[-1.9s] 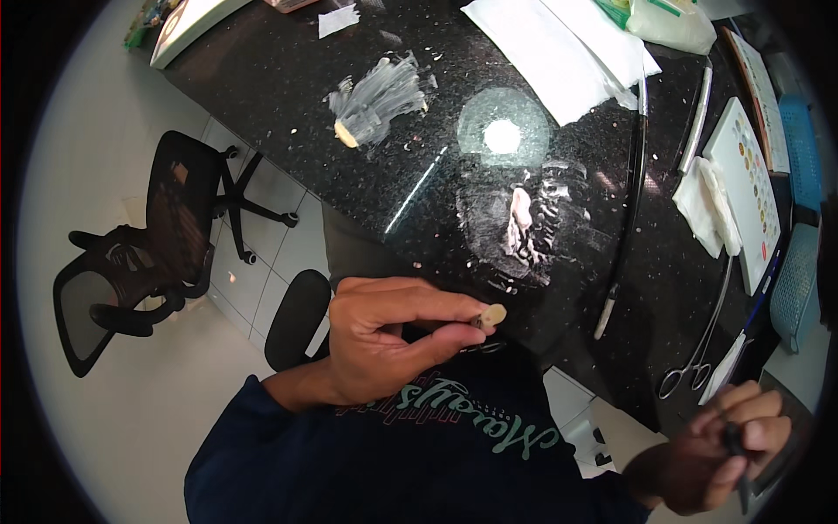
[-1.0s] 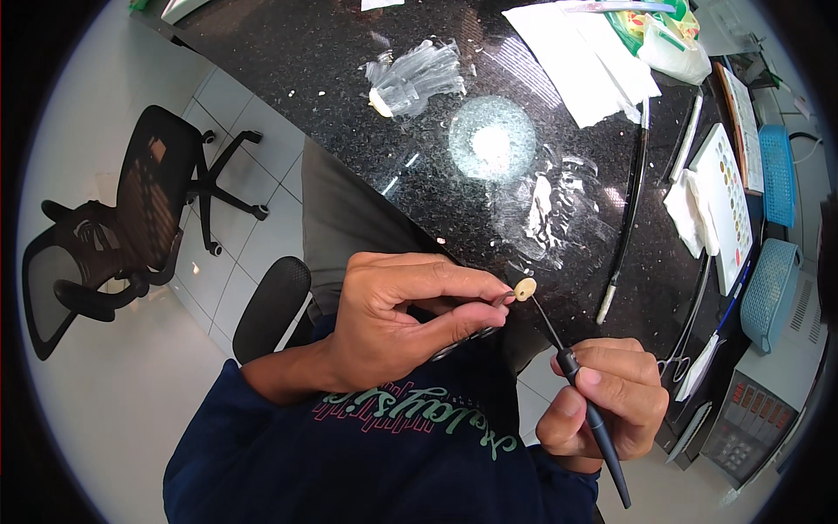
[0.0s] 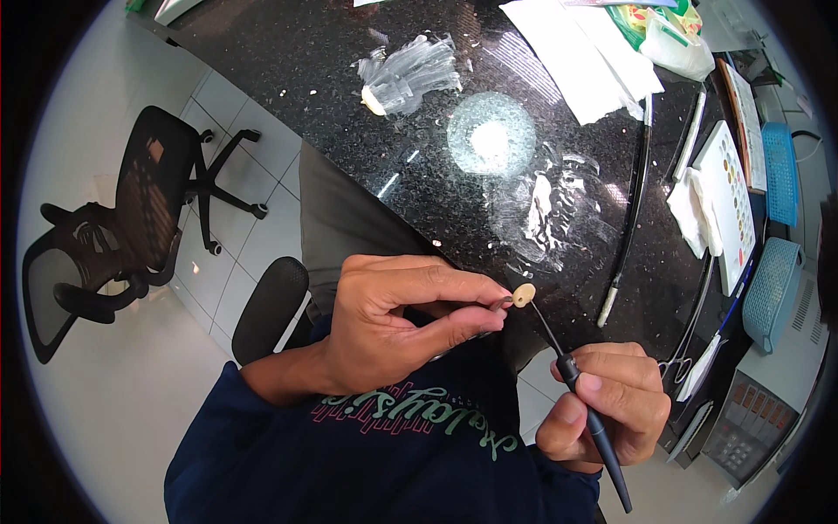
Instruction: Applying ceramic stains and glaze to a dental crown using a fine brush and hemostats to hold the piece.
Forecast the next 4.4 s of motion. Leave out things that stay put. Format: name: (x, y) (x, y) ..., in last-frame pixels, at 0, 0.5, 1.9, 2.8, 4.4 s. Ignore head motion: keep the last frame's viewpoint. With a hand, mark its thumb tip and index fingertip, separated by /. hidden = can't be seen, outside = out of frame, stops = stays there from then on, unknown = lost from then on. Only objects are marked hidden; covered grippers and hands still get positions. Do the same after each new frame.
ivory dental crown: hidden hidden (404, 347) (412, 346) (534, 317)
fine brush with dark blue-gray handle: (587, 409) (581, 412) (782, 207) (781, 209) (645, 437)
right hand: (543, 383)/(586, 377) (537, 388)/(580, 384) (754, 196)/(749, 193) (751, 195)/(747, 193) (621, 435)/(663, 416)

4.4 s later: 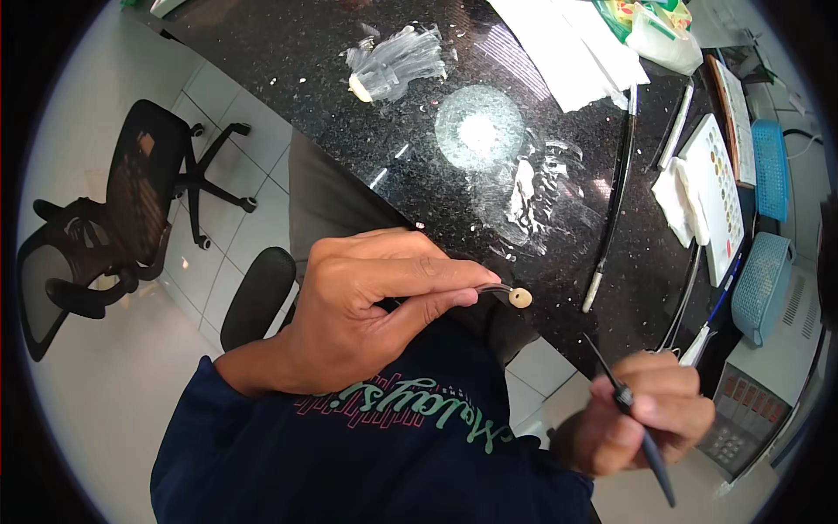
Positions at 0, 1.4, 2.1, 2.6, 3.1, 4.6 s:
ivory dental crown: (520, 299) (523, 301) (519, 299) (461, 306) (410, 321) hidden
steel hemostat: (479, 290) (484, 290) (480, 289) (443, 305) hidden hidden
fine brush with dark blue-gray handle: (635, 419) (591, 400) (585, 397) (794, 309) (777, 185) (772, 184)
left hand: (466, 295)/(485, 276) (470, 294)/(495, 273) (467, 293)/(487, 273) (442, 297)/(462, 285) (421, 295)/(415, 296) (411, 297)/(397, 290)
right hand: (610, 417)/(653, 398) (549, 374)/(588, 371) (550, 372)/(580, 360) (791, 298)/(783, 270) (749, 172)/(745, 167) (745, 180)/(739, 182)

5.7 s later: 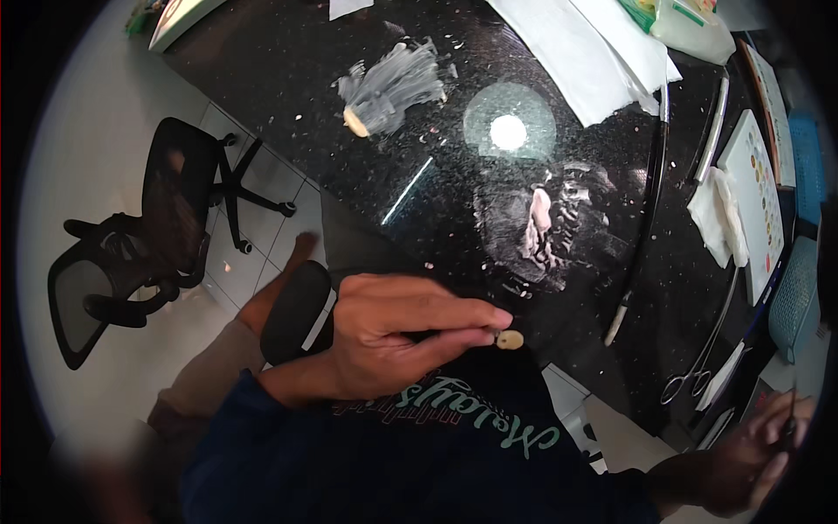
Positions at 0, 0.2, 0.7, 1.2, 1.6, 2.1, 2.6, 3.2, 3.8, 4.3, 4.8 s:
fine brush with dark blue-gray handle: hidden (636, 469) (566, 444) stops

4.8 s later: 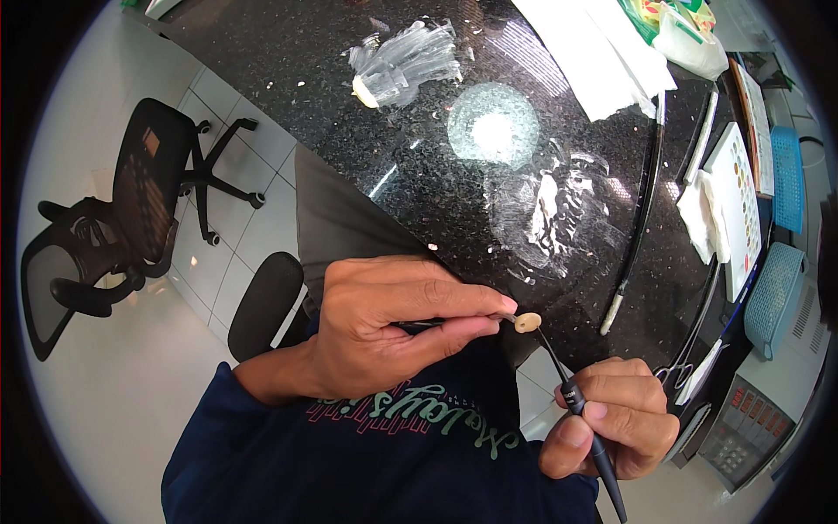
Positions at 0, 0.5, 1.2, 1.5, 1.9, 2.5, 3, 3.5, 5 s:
ivory dental crown: (528, 322) (528, 321) (524, 321) (529, 321) (527, 321) (521, 318) (463, 300) (469, 303) (450, 311)
steel hemostat: (495, 316) (495, 316) (492, 316) (497, 315) (496, 315) (492, 314) (466, 328) (462, 342) (453, 332)
fine brush with dark blue-gray handle: (587, 424) (582, 427) (580, 426) (584, 429) (588, 428) (574, 427) (666, 456) (671, 275) (663, 266)
left hand: (485, 324)/(502, 301) (486, 324)/(504, 301) (487, 322)/(504, 296) (487, 323)/(504, 298) (486, 323)/(503, 301) (487, 318)/(500, 300) (461, 303)/(473, 287) (461, 315)/(478, 301) (461, 312)/(472, 309)
right hand: (556, 413)/(601, 408) (556, 414)/(594, 415) (554, 414)/(593, 411) (558, 416)/(595, 412) (560, 413)/(598, 409) (545, 410)/(584, 407) (645, 428)/(695, 414) (663, 351)/(698, 308) (660, 370)/(675, 370)

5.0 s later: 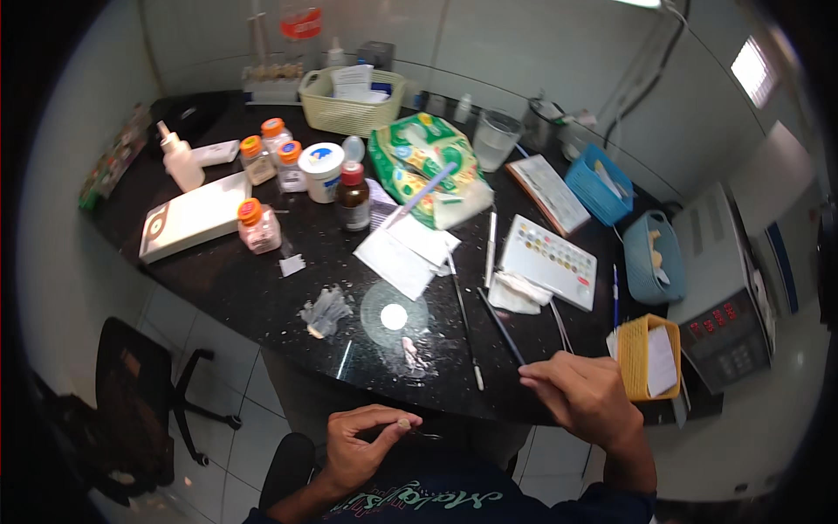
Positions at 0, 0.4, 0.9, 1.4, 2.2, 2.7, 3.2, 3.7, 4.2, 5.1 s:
ivory dental crown: (403, 423) (385, 415) (524, 464) (619, 477) (688, 404) (685, 395) (689, 417) (690, 422) (662, 421) (405, 437)
steel hemostat: (411, 434) (415, 436) (507, 470) (612, 487) (679, 438) (680, 431) (681, 437) (682, 441) (658, 451) (434, 441)
tooth shade guide tab: hidden hidden hidden (693, 382) (693, 382) (691, 381) (691, 382) (705, 418) (676, 458) hidden
left hand: (410, 421)/(415, 417) (403, 421)/(408, 419) (500, 458)/(505, 457) (616, 475)/(619, 475) (688, 419)/(684, 419) (684, 413)/(683, 415) (684, 429)/(681, 427) (684, 434)/(684, 431) (655, 445)/(660, 428) (424, 436)/(428, 433)
right hand: (533, 385)/(542, 378) (643, 398)/(646, 397) (694, 387)/(691, 381) (683, 383)/(679, 380) (676, 384)/(676, 379) (675, 384)/(676, 379) (674, 385)/(676, 378) (689, 428)/(686, 423) (655, 469)/(655, 457) (543, 366)/(546, 346)

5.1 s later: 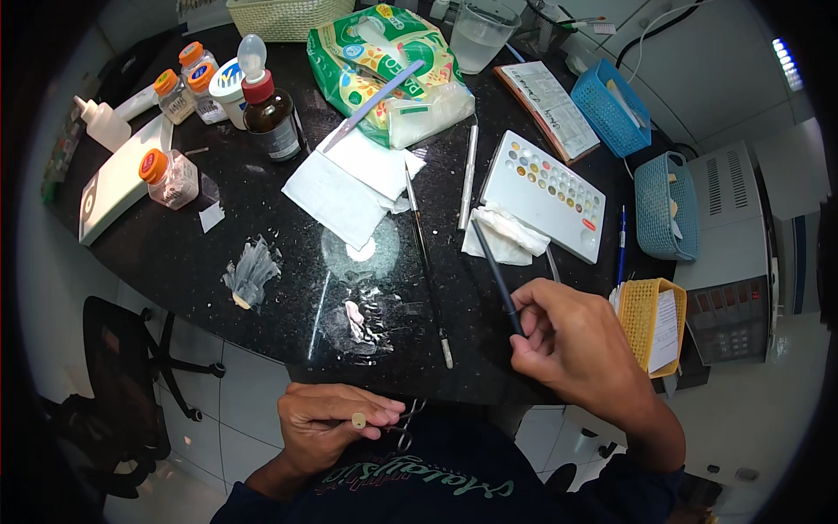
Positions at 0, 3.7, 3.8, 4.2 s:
ivory dental crown: (359, 421) (370, 362) (368, 366) (378, 374)
steel hemostat: (393, 426) (376, 402) (373, 404) (367, 402)
fine brush with dark blue-gray handle: (501, 288) (521, 435) (494, 434) (437, 428)
left hand: (381, 420)/(386, 415) (372, 387)/(369, 377) stops
right hand: (529, 338)/(535, 311) (531, 441)/(548, 404) (506, 439)/(523, 408) (437, 429)/(449, 411)

